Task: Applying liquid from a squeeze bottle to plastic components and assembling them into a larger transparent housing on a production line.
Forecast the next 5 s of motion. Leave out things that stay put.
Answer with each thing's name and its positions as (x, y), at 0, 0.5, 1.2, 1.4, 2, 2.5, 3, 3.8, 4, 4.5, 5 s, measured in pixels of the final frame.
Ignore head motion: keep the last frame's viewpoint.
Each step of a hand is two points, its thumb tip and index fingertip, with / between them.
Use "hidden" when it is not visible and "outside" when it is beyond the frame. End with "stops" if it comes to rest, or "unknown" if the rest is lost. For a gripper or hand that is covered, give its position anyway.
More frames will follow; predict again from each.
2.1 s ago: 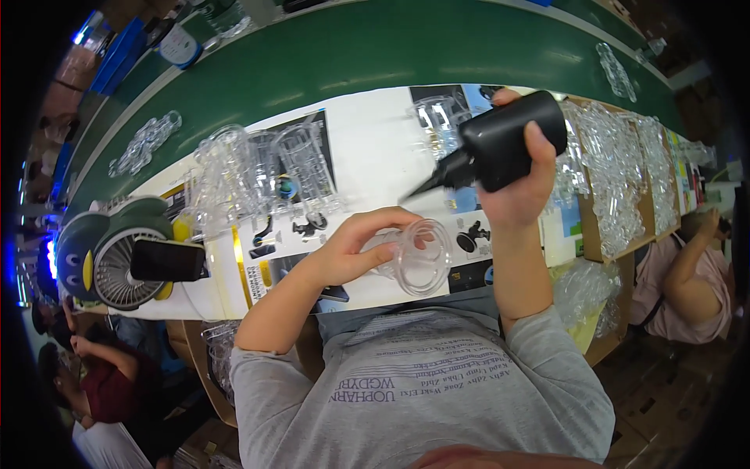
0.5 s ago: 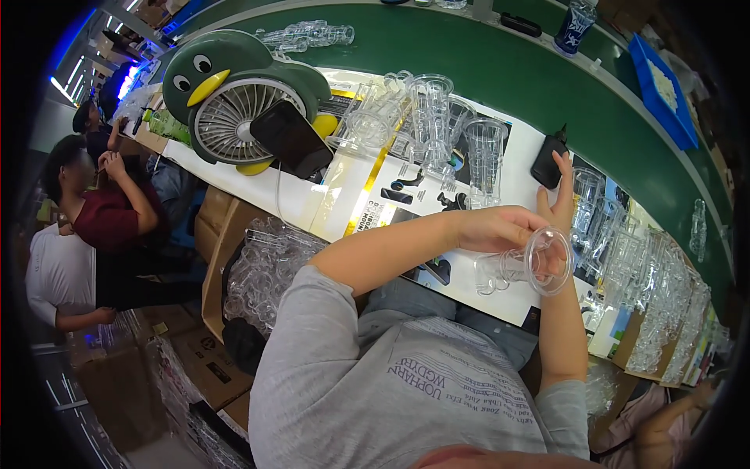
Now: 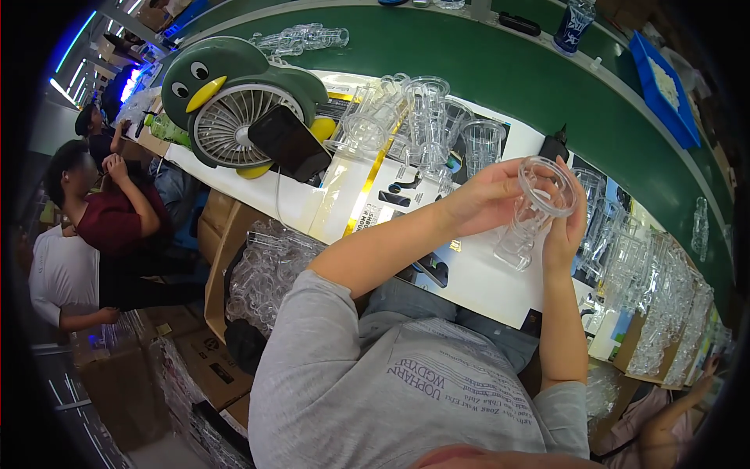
clear plastic flanged cone: (533, 211) (539, 194) (577, 206) (584, 216) (584, 205) (586, 202) (560, 189) (722, 206) (714, 235) (707, 242) (698, 180)
large clear housing with side tubes: (700, 226) (700, 226) (700, 226) (700, 226) (700, 226) (700, 226) (700, 226) (700, 226) (700, 226) (724, 225) (696, 158)
left hand: (525, 181)/(550, 173) (527, 181)/(537, 157) (534, 198)/(547, 170) (529, 194)/(542, 176) (511, 211)/(510, 200) (515, 206)/(512, 206) (508, 185)/(496, 206) (522, 211)/(509, 226) (532, 233)/(518, 240) (534, 255)/(524, 259) (536, 248)/(527, 258)
right hand: (560, 195)/(563, 166) (545, 225)/(550, 171) (542, 208)/(580, 172) (571, 206)/(603, 180) (565, 200)/(590, 176) (557, 202)/(580, 176) (529, 199)/(555, 170) (722, 199)/(716, 190) (720, 218)/(714, 219) (714, 232)/(713, 234) (699, 178)/(694, 179)

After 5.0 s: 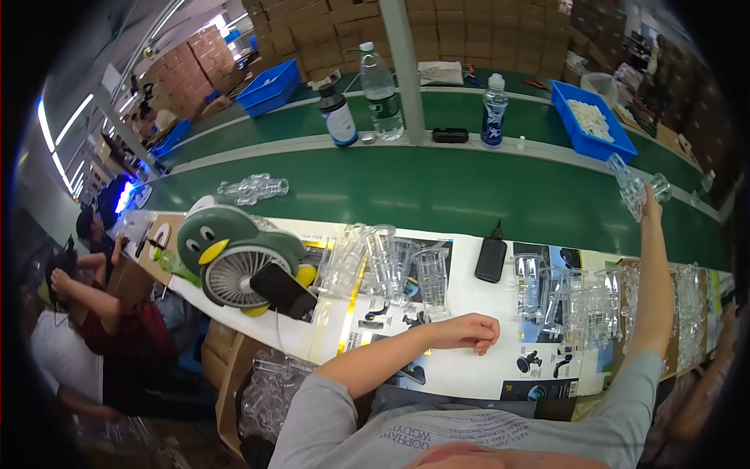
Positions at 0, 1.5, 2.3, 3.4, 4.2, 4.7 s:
clear plastic flanged cone: (656, 190) (512, 283) (505, 281) (488, 297) stops
large clear housing with side tubes: (629, 188) (374, 205) (360, 223) (369, 247) stops
left hand: (498, 335)/(494, 344) (309, 178)/(360, 153) (272, 217)/(310, 175) (261, 252)/(306, 190) (263, 260)/(303, 192) (265, 264)/(300, 197)
right hand: (656, 187)/(653, 191) (493, 336)/(519, 264) (501, 318)/(524, 256) (485, 331)/(496, 268) stops

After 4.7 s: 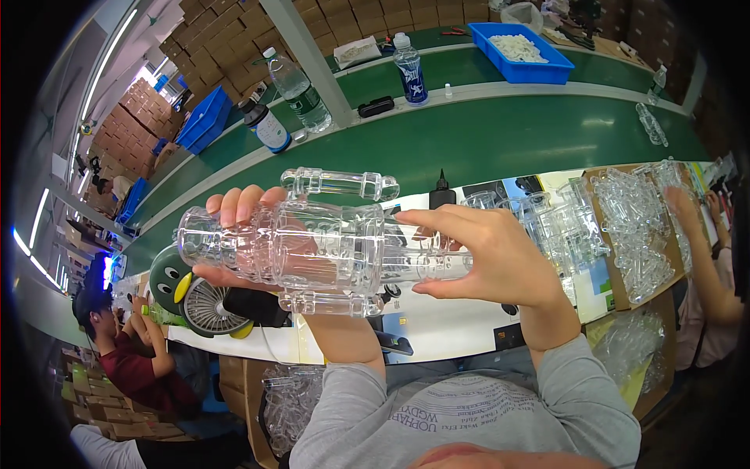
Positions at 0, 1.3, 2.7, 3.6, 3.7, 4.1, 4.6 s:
clear plastic flanged cone: (416, 250) (416, 279) (399, 142) (391, 153) (390, 154) (384, 153) (384, 153)
large clear housing with side tubes: (293, 244) (304, 332) (316, 148) (342, 169) (339, 169) (320, 169) (320, 169)
clear plastic flanged cone: (386, 247) (386, 247) (386, 247) (386, 247) (386, 247) (387, 249) (292, 194)
left hand: (198, 280)/(207, 213) (263, 437)/(202, 360) (189, 347)/(166, 327) (186, 370)/(177, 374) (186, 369)/(175, 373) (186, 358)/(172, 344) (351, 201)/(278, 148)
right hand: (430, 283)/(408, 216) (420, 291)/(397, 259) (425, 156)/(420, 134) (418, 164)/(403, 139) (415, 154)/(399, 131) (387, 224)/(390, 217) (339, 163)/(345, 144)

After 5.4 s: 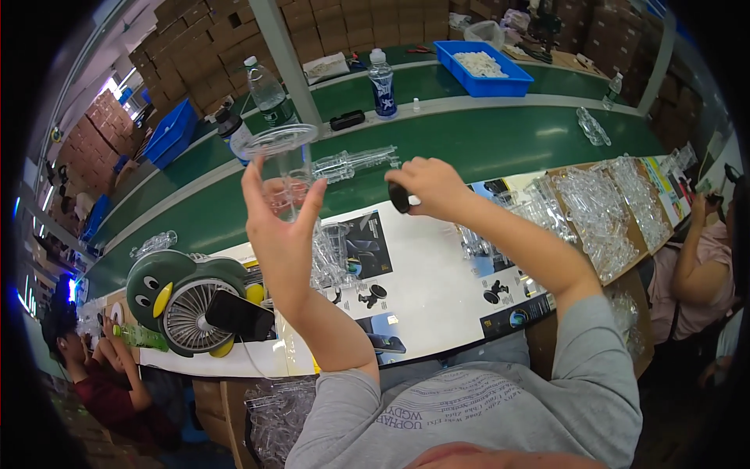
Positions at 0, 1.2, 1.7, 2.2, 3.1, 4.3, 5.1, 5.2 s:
black squeeze bottle: (401, 193) (520, 182) hidden hidden (528, 182) (532, 175) stops
clear plastic flanged cone: (287, 168) (378, 196) (377, 200) (382, 204) (388, 205) (391, 206) (396, 202) (397, 202)
left hand: (319, 180)/(262, 154) (381, 181)/(359, 154) (382, 182)/(359, 155) (384, 183)/(365, 160) (387, 184)/(371, 161) (405, 216)/(387, 171) (410, 212)/(382, 166) (411, 212)/(383, 167)
right hand: (414, 209)/(395, 187) (541, 173)/(526, 140) unknown

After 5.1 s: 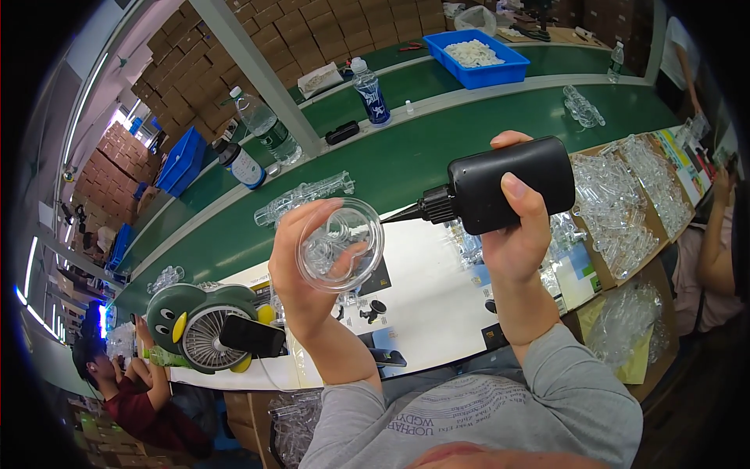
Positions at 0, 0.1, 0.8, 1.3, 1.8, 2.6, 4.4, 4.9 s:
clear plastic flanged cone: (339, 244) (339, 244) (344, 244) (342, 242) (337, 235) (340, 235) (354, 275) (357, 285)
left hand: (368, 244)/(328, 206) (369, 244)/(330, 206) (373, 261)/(318, 219) (361, 261)/(318, 212) (346, 253)/(302, 208) (332, 247)/(310, 201) (333, 268)/(337, 233) (335, 282)/(356, 242)

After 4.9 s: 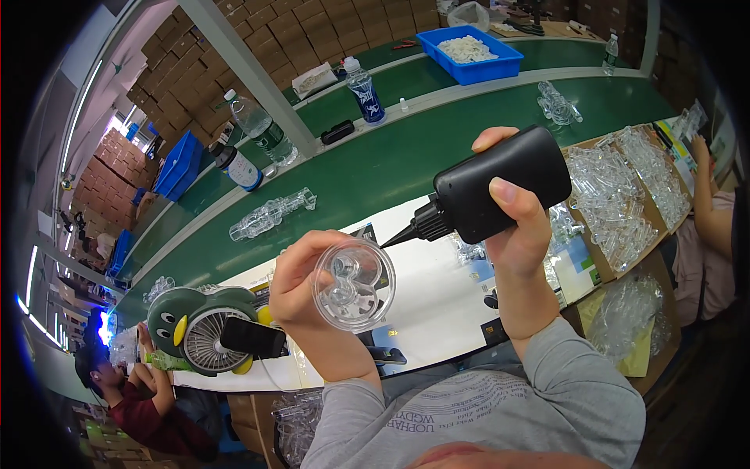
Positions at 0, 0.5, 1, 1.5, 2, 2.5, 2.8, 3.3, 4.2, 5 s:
black squeeze bottle: (492, 189) (491, 191) (490, 193) (489, 194) (487, 201) (485, 205) (484, 208) (481, 209) (479, 201) (491, 156)
clear plastic flanged cone: (353, 284) (359, 290) (363, 295) (367, 298) (370, 305) (376, 307) (380, 306) (383, 302) (374, 293) (342, 265)
left hand: (330, 281)/(351, 241) (335, 285)/(361, 251) (340, 286)/(366, 253) (341, 287)/(371, 260) (347, 292)/(378, 266) (359, 301)/(385, 274) (366, 296)/(391, 273) (368, 289)/(391, 273) (356, 284)/(381, 262) (331, 267)/(333, 225)
right hand: (499, 187)/(488, 140) (497, 191)/(486, 143) (495, 194)/(487, 144) (493, 198)/(485, 147) (491, 209)/(478, 154) (488, 217)/(475, 161) (487, 218)/(471, 164) (483, 222)/(467, 168) (481, 206)/(470, 153) (494, 148)/(494, 111)

